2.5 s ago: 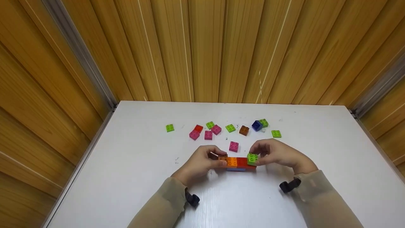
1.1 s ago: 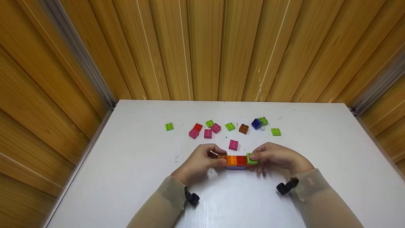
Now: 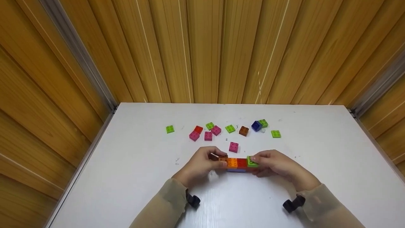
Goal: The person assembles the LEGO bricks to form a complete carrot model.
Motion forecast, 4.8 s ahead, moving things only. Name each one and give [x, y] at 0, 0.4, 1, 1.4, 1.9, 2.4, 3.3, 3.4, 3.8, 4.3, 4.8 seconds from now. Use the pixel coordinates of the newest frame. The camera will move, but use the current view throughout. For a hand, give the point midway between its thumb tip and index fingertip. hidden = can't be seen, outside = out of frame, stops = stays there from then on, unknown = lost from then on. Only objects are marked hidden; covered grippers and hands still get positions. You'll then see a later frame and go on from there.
pink square brick: [194, 136] [194, 136] [194, 136] [194, 136] [194, 135] [194, 135] [206, 133] [210, 133] [223, 141] [232, 150] [235, 158]
left hand: [230, 162] [231, 163] [228, 159] [205, 140] [199, 135] [197, 137] [210, 136] [214, 137] [227, 144] [236, 153] [239, 161]

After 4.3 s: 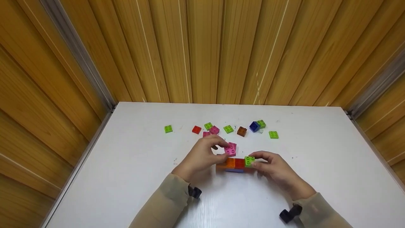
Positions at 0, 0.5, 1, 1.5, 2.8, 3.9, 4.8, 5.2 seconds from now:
pink square brick: [230, 151] [233, 159] stops
left hand: [233, 154] [237, 161] stops
right hand: [253, 162] [253, 163] [253, 163] [253, 162] [253, 162] [270, 125] [265, 127] [264, 127]

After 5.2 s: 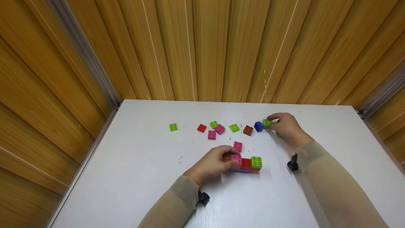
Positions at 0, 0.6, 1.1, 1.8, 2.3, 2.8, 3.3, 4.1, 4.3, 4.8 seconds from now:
lime green square brick: [266, 124] [265, 123] [265, 126] [257, 139] [245, 157] stops
right hand: [271, 126] [269, 125] [269, 128] [260, 142] [248, 159] stops

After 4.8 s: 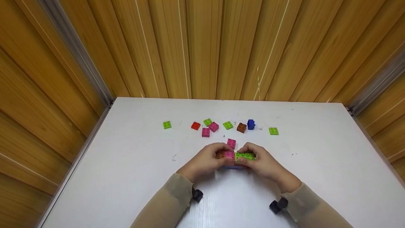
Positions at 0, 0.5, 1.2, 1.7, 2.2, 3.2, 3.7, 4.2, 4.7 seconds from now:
pink square brick: [206, 132] [206, 132] [206, 132] [206, 132] [206, 135] [224, 144] [225, 153] stops
left hand: [236, 158] [235, 157] [215, 132] [208, 132] [210, 137] [230, 146] [231, 156] stops

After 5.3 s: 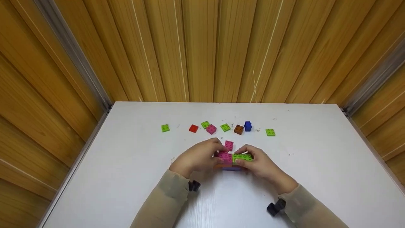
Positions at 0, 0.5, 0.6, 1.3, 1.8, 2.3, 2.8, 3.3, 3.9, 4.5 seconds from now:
blue square brick: [248, 126] [248, 126] [248, 126] [248, 126] [248, 126] [254, 125] [253, 130] [249, 140] [241, 150] [237, 153]
right hand: [238, 159] [237, 159] [239, 158] [255, 126] [253, 128] [257, 127] [256, 133] [252, 142] [244, 152] [240, 155]

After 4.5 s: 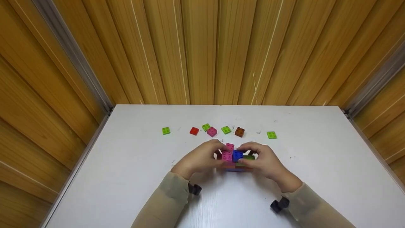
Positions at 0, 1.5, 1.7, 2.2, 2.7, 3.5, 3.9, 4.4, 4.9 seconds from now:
right hand: [241, 158] [238, 158] [238, 159] [238, 159] [240, 156] [246, 131] [243, 132] [245, 133] [247, 138]

